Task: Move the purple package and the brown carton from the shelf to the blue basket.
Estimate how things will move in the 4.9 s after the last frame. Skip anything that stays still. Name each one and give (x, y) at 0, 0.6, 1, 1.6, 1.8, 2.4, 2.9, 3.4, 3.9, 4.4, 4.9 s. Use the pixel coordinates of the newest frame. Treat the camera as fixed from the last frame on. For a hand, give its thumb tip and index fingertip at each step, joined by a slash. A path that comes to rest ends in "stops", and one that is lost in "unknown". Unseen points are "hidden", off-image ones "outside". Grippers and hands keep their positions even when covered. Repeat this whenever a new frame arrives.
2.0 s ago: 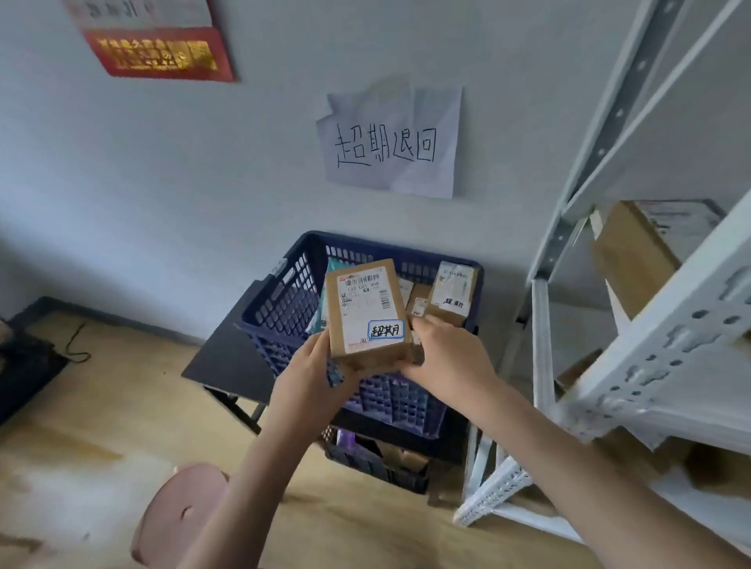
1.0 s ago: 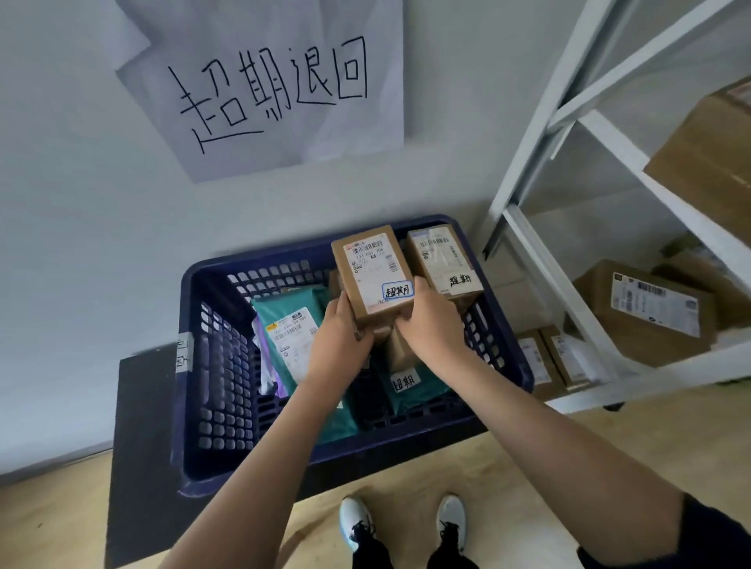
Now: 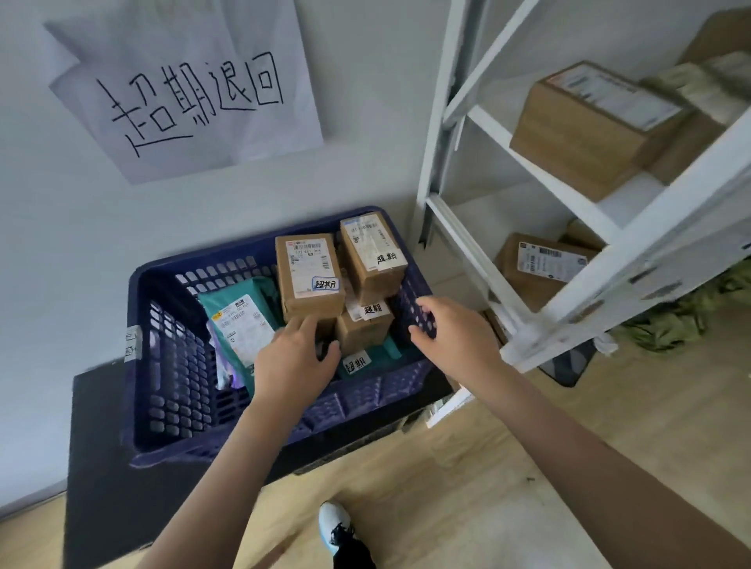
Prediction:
large brown carton with yellow-marked label: hidden (606, 287) (606, 287) (606, 287) (606, 287) (606, 287) (604, 279) (623, 305) (624, 304) (643, 299) (651, 302)
left hand: (336, 342)/(322, 325) (703, 408)/(667, 364) outside outside outside (631, 307)/(611, 299) (612, 302)/(584, 293) (623, 332)/(608, 319) (624, 330)/(606, 313) (642, 328)/(627, 307) (650, 332)/(630, 310)
right hand: (408, 325)/(416, 297) outside outside outside outside (659, 291)/(652, 281) (615, 297)/(614, 283) (638, 321)/(635, 310) (637, 322)/(633, 304) (652, 319)/(653, 303) (659, 324)/(659, 307)

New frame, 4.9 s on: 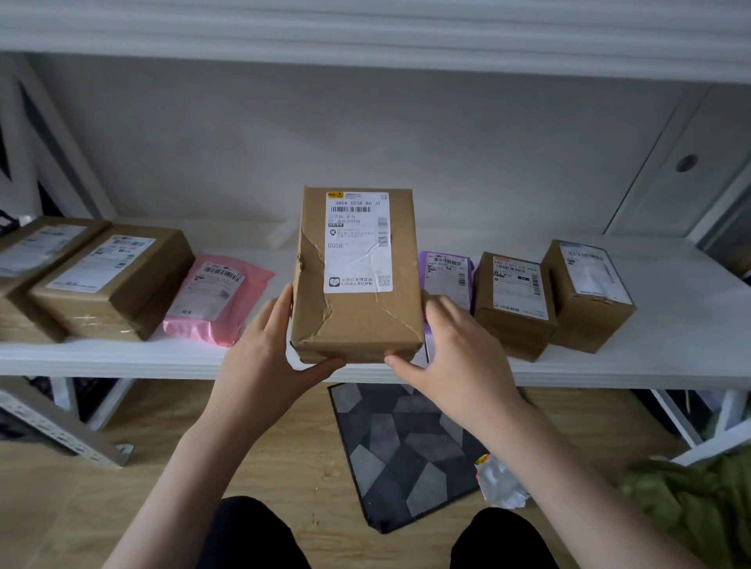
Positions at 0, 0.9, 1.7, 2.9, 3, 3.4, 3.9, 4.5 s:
large brown carton with yellow-marked label: (358, 271) (288, 293) stops
purple package: (446, 282) (446, 282) (446, 282) (449, 323) (447, 321) (462, 283) (454, 303) (388, 303)
left hand: (346, 365)/(305, 279) (272, 359)/(254, 322) (413, 344)/(392, 319) (452, 366)/(430, 333) (449, 364)/(425, 332) (459, 345)/(429, 302) (444, 361)/(420, 320) (379, 344)/(364, 298)
right hand: (383, 353)/(415, 317) (317, 341)/(341, 310) (465, 349)/(472, 336) (451, 365)/(459, 337) (450, 358)/(462, 336) (469, 351)/(487, 318) (461, 357)/(475, 322) (405, 348)/(413, 327)

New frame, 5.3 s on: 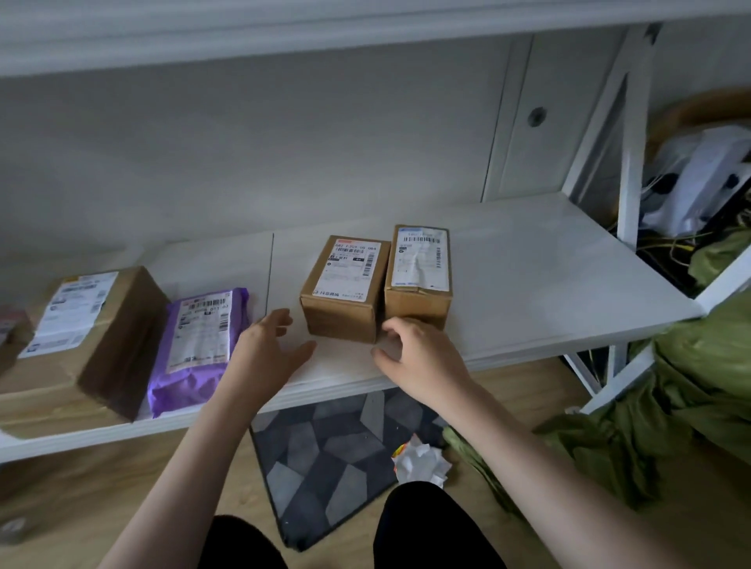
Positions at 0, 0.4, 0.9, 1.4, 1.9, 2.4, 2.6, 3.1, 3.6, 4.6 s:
small brown carton with red-marked label: (345, 286) (349, 283) (348, 323) (345, 316) (340, 291) (326, 277) (317, 304) (275, 319) (266, 321) (266, 321)
narrow brown carton with blue-marked label: (419, 273) (419, 273) (419, 273) (419, 273) (419, 273) (419, 273) (419, 273) (419, 273) (419, 273) (432, 261)
left hand: (311, 345)/(289, 312) (334, 336)/(316, 306) (341, 399)/(320, 353) (347, 374)/(328, 324) (337, 353)/(316, 307) (327, 348)/(296, 293) (321, 367)/(298, 320) (260, 385)/(248, 368) (381, 334)/(349, 281) (445, 319)/(415, 284)
right hand: (374, 347)/(381, 327) (372, 335)/(385, 329) (381, 377)/(391, 359) (367, 365)/(380, 330) (366, 346)/(377, 304) (356, 342)/(366, 289) (348, 357)/(356, 313) (314, 363)/(320, 327) (470, 348)/(474, 321) (443, 308)/(438, 284)

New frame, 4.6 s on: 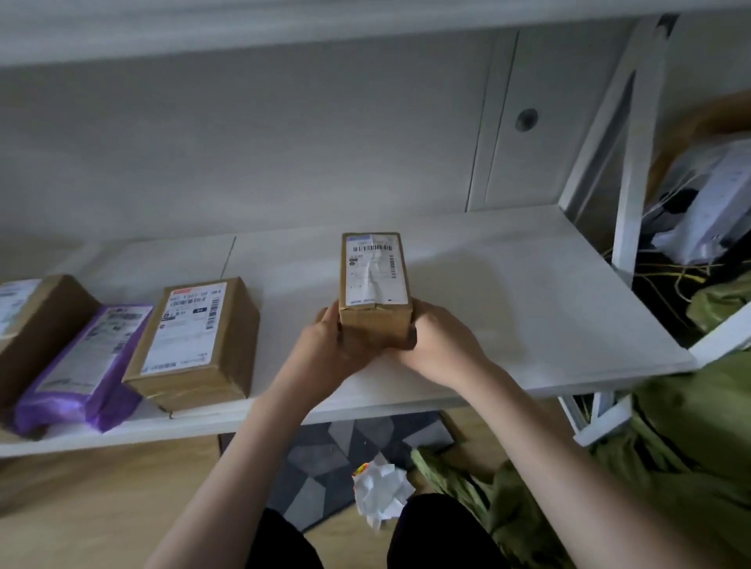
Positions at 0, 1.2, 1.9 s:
narrow brown carton with blue-marked label: (375, 285) (334, 295) (268, 313)
left hand: (382, 352)/(357, 309) (340, 366)/(321, 320) (277, 375)/(257, 344)
right hand: (381, 340)/(384, 309) (349, 357)/(359, 310) (291, 371)/(304, 332)

